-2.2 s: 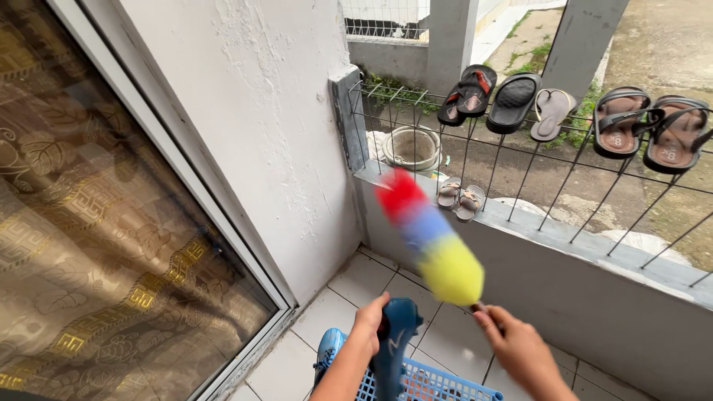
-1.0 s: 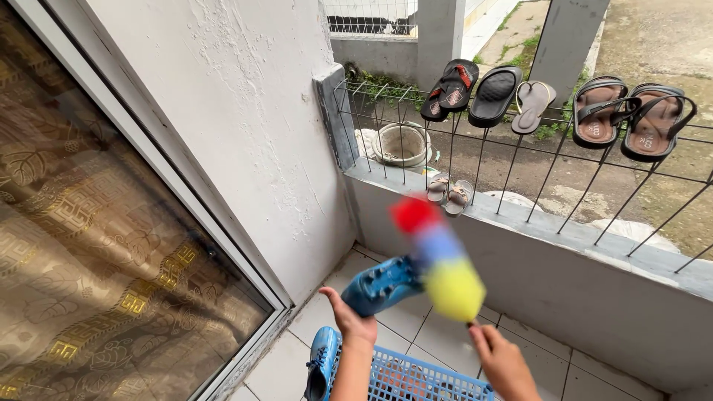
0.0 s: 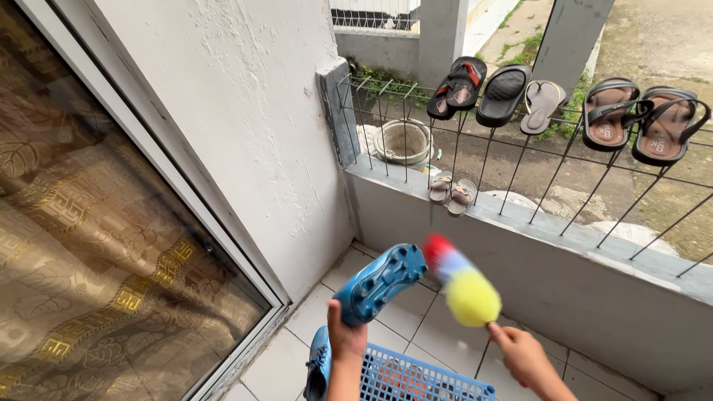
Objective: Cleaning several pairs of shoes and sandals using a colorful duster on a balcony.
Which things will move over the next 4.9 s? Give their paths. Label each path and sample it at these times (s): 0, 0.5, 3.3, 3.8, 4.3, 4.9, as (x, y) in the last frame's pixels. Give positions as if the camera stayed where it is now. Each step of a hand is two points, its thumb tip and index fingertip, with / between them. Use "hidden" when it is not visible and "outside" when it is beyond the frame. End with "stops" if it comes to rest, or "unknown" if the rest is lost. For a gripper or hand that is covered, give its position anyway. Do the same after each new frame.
red, blue and yellow duster: (463, 285) (448, 245) hidden hidden (420, 346) (417, 257)
blue soccer shoe: (380, 284) (405, 293) (510, 210) stops
blue soccer shoe: (317, 362) (317, 362) (317, 362) (317, 362) (314, 360) (355, 314)
left hand: (328, 303)/(346, 285) (397, 359)/(390, 347) (438, 301)/(423, 287) outside/(329, 398) (328, 398)/(324, 396) (349, 376)/(348, 376)
right hand: (490, 325)/(493, 336) (485, 319)/(493, 316) unknown

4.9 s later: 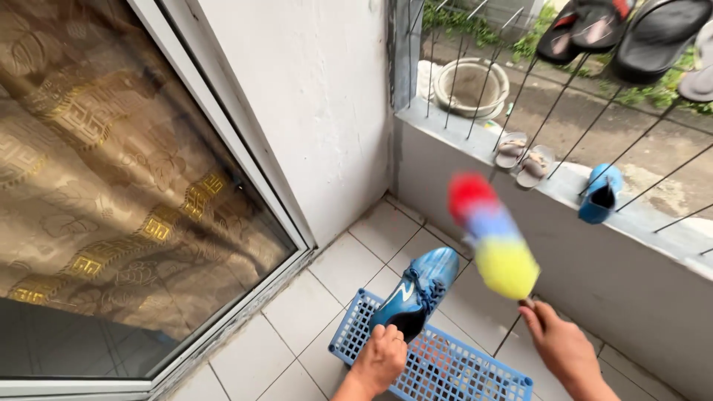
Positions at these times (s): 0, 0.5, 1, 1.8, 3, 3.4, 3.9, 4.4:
red, blue and yellow duster: (495, 239) (422, 266) (493, 231) (521, 198) (426, 240) (404, 256) (442, 250) (487, 241)
blue soccer shoe: (416, 293) (450, 274) (417, 273) (409, 236) (411, 296) (402, 289) (390, 281) (402, 280)
left hand: (399, 354)/(397, 354) (411, 331)/(409, 329) (396, 317)/(393, 321) (411, 315)/(401, 310) (400, 264)/(411, 269) (379, 272)/(418, 251) (346, 278)/(382, 274) (343, 289)/(391, 285)
right hand: (520, 316)/(527, 309) (510, 340)/(516, 322) (517, 308)/(529, 306) (532, 306)/(534, 301) (484, 347)/(488, 332) (471, 356)/(476, 340) (472, 340)/(471, 334) (527, 340)/(528, 331)

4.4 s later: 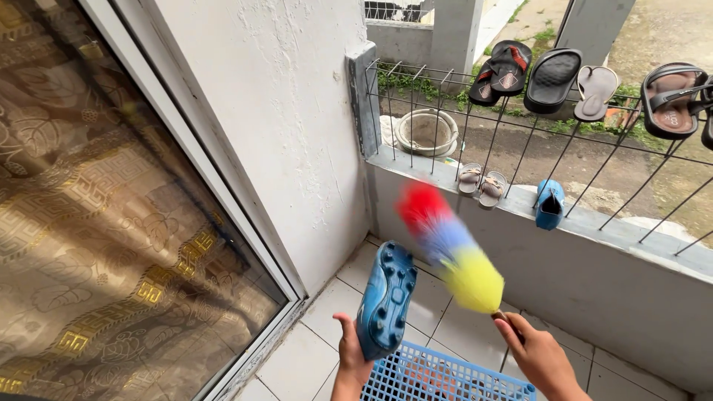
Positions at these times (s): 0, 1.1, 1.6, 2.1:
red, blue and yellow duster: (451, 251) (403, 275) (485, 288) (544, 321)
blue soccer shoe: (387, 299) (386, 314) (428, 294) (491, 252)
left hand: (336, 313)/(378, 305) (349, 300)/(385, 293) (390, 292)/(417, 297) (499, 291)/(489, 282)
right hand: (499, 328)/(499, 322) (480, 354)/(480, 341) (519, 358)/(519, 363) (575, 394)/outside

